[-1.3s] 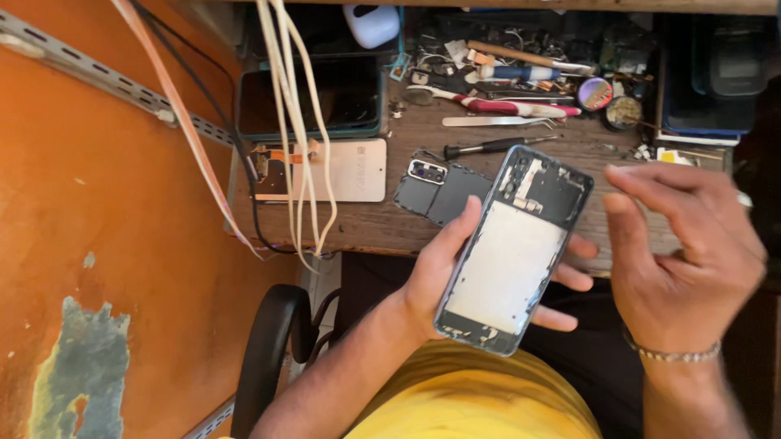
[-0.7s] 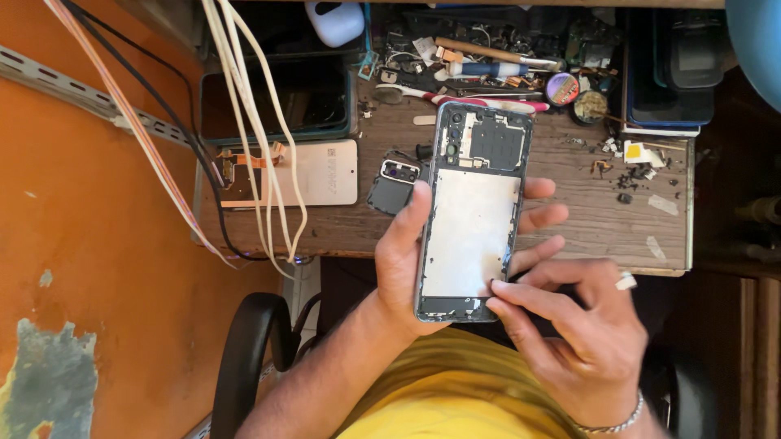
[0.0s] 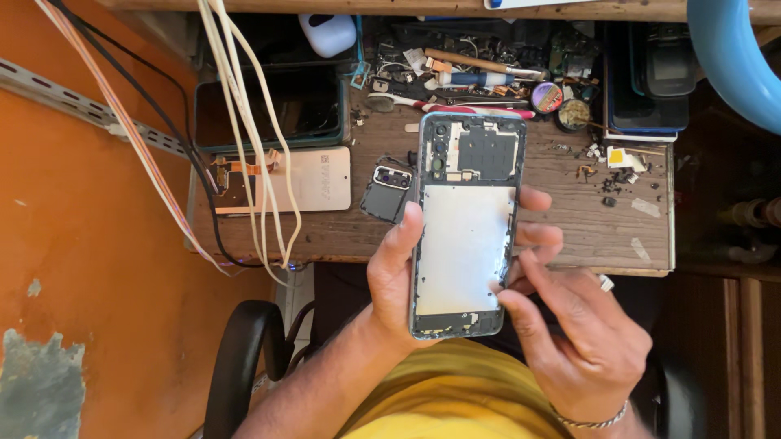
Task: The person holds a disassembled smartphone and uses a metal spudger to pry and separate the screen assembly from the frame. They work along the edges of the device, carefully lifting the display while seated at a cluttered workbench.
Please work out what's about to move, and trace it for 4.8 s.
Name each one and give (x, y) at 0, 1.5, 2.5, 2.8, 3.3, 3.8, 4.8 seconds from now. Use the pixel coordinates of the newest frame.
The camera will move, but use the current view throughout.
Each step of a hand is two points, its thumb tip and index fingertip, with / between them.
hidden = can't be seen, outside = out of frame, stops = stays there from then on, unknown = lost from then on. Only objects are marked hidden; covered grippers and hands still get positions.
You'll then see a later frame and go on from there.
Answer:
disassembled smartphone frame: (466, 226) (462, 225) (430, 222) (428, 223) (435, 228) (459, 231) (431, 188)
left hand: (403, 198)/(520, 203) (435, 253)/(493, 180) (368, 200)/(461, 170) (365, 203)/(461, 173) (380, 206)/(478, 181) (412, 219)/(509, 189) (368, 156)/(460, 128)
right hand: (505, 291)/(531, 256) (487, 291)/(506, 279) (557, 337)/(544, 335) (513, 318)/(524, 290) (494, 318)/(490, 292) (501, 308)/(507, 299) (560, 253)/(569, 264)

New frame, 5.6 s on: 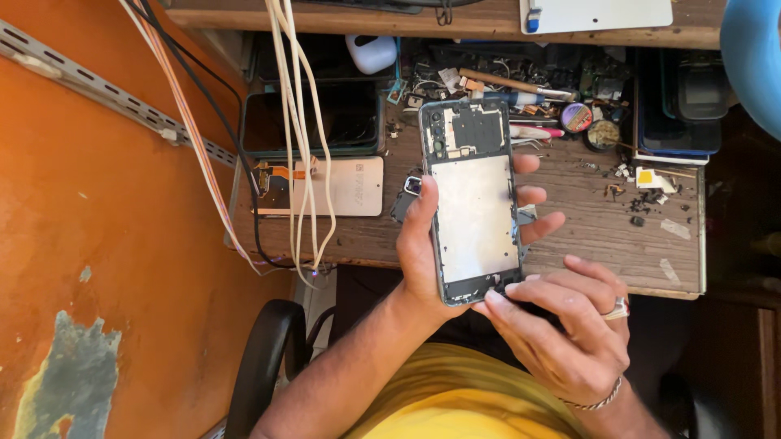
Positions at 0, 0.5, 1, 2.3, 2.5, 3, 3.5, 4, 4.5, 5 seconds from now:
disassembled smartphone frame: (472, 202) (480, 209) (470, 212) (369, 337) (436, 238) (467, 205) (491, 216) stops
left hand: (418, 177)/(502, 164) (425, 188)/(522, 170) (412, 188)/(509, 164) (371, 296)/(394, 289) (387, 242)/(452, 213) (411, 189)/(517, 150) (450, 211)/(550, 170) (450, 213)/(548, 182) (460, 212)/(545, 186) (461, 209)/(539, 173)
right hand: (479, 308)/(488, 297) (492, 308)/(496, 300) (615, 330)/(598, 315) (426, 327)/(417, 318) (501, 247)/(486, 243) (543, 240)/(557, 216) (536, 216)/(546, 206) (538, 224)/(543, 211) (535, 215)/(543, 211) (528, 229)/(543, 216)

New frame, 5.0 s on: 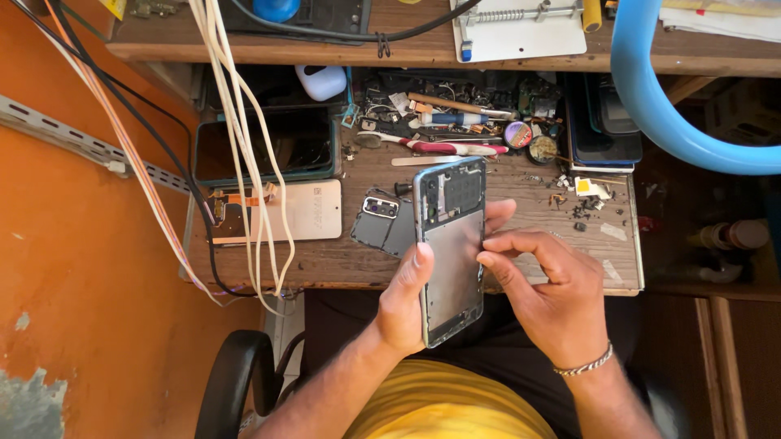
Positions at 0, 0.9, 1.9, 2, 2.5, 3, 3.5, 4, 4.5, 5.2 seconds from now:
disassembled smartphone frame: (450, 251) (453, 259) (497, 245) (499, 246) (497, 247) (405, 322) (374, 369) (382, 351) (397, 362) (402, 358)
grey phone back cover: (386, 227) (386, 227) (386, 227) (386, 227) (386, 227) (386, 227) (401, 233) (421, 212) stops
metal tweezers (prying tool): (434, 160) (434, 160) (434, 160) (434, 160) (434, 160) (434, 160) (434, 160) (434, 160) (376, 171) (479, 201)
small black screwdriver: (404, 189) (404, 189) (404, 189) (404, 189) (404, 189) (404, 189) (404, 189) (428, 172) (438, 175) (438, 175)
left hand: (418, 248)/(489, 204) (404, 237)/(494, 213) (451, 245)/(455, 231) (451, 241)/(459, 223) (449, 250)/(456, 221) (347, 275)/(420, 261) (323, 317)/(395, 302) (341, 312)/(409, 298) (363, 324)/(428, 314) (370, 317)/(434, 314)
right hand: (486, 254)/(498, 241) (516, 261)/(523, 260) (500, 280)/(504, 263) (505, 280)/(507, 262) (501, 282)/(506, 262) (438, 341)/(435, 344) (428, 274)/(418, 237) (462, 167)/(442, 161) (459, 164)/(450, 158) (530, 194)/(523, 165)

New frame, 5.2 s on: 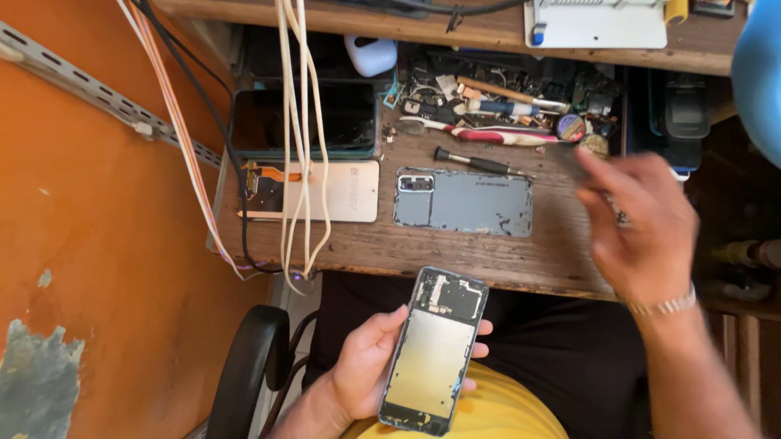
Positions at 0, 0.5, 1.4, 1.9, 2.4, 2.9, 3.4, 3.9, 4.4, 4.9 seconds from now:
disassembled smartphone frame: (433, 350) (491, 384) (499, 394) (495, 397) (499, 401) (500, 404) (503, 410) stops
metal tweezers (prying tool): (600, 193) (680, 395) (648, 369) (626, 377) (641, 382) (630, 390) (623, 403) (622, 400) (604, 404) (608, 392)
left hand: (404, 304)/(470, 308) (496, 302)/(543, 375) (516, 300)/(565, 391) (518, 309)/(553, 404) (519, 308)/(560, 405) (524, 311)/(560, 409) (527, 310)/(565, 410) (523, 310)/(562, 404) (531, 318)/(558, 408) (528, 307)/(565, 414)
right hand: (589, 195)/(588, 162) (616, 363)/(633, 368) (581, 349)/(599, 349) (564, 351)/(573, 351) (574, 361)/(588, 360) (569, 365)/(578, 364) (558, 377)/(567, 373) (552, 376)/(567, 362) (538, 376)/(549, 369) (544, 377)/(550, 373)

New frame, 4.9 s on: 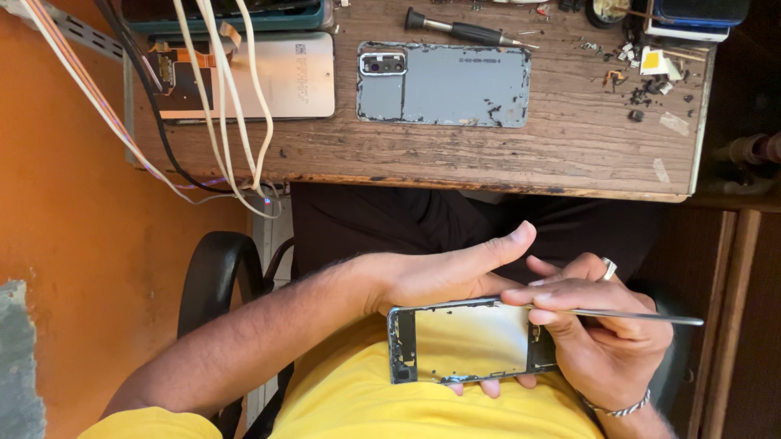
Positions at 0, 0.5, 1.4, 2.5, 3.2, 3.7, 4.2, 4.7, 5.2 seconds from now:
disassembled smartphone frame: (483, 340) (483, 337) (495, 337) (502, 335) (497, 335) (500, 342) (501, 349) (502, 338) (506, 332)
metal tweezers (prying tool): (608, 313) (622, 286) (628, 322) (631, 348) (634, 339) (605, 343) (610, 364) (599, 351) (618, 338)
left hand: (518, 222)/(554, 336) (517, 223)/(549, 345) (494, 253)/(482, 263) (474, 291)/(508, 295) (468, 297)/(500, 294) (474, 305)/(508, 301) (482, 315)/(513, 308) (478, 302)/(509, 301) (512, 308)/(508, 293)
right hand: (534, 302)/(541, 296) (568, 292)/(567, 296) (562, 298)/(574, 303) (548, 310)/(568, 304) (552, 312)/(569, 305) (528, 311)/(545, 306) (535, 319)/(547, 312) (515, 312)/(544, 295) (540, 316)/(554, 299)

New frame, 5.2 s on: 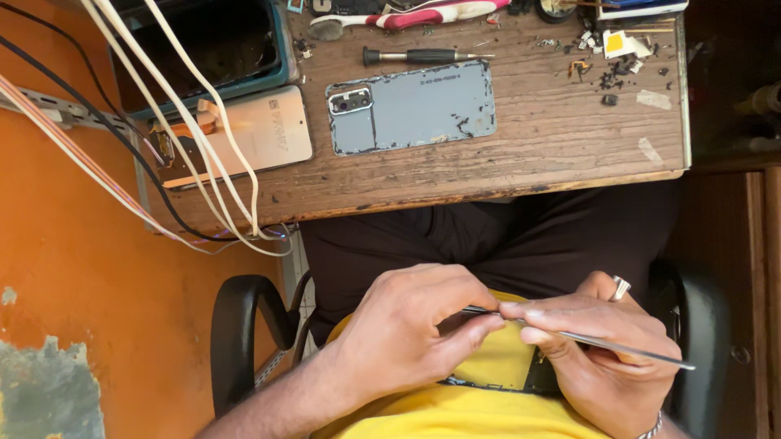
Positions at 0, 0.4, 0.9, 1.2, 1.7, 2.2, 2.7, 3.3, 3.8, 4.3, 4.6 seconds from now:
metal tweezers (prying tool): (602, 343) (613, 294) (607, 310) (602, 317) (608, 316) (631, 316) (643, 310) (594, 347) (587, 361) (564, 340) (594, 334)
left hand: (492, 325)/(486, 310) (496, 310)/(489, 303) (486, 294)/(479, 294) (477, 291)/(473, 298) (412, 259)/(407, 278) (512, 321)/(513, 307) (458, 248)/(434, 222) (470, 325)/(481, 302) stops
right hand: (524, 329)/(535, 310) (549, 297)/(562, 291) (546, 308)/(556, 299) (538, 312)/(552, 306) (540, 310)/(554, 303) (556, 313)/(571, 302) (562, 307)/(579, 298) (511, 319)/(526, 305) (502, 317)/(521, 314) (499, 317)/(512, 307) (517, 315)/(536, 313)

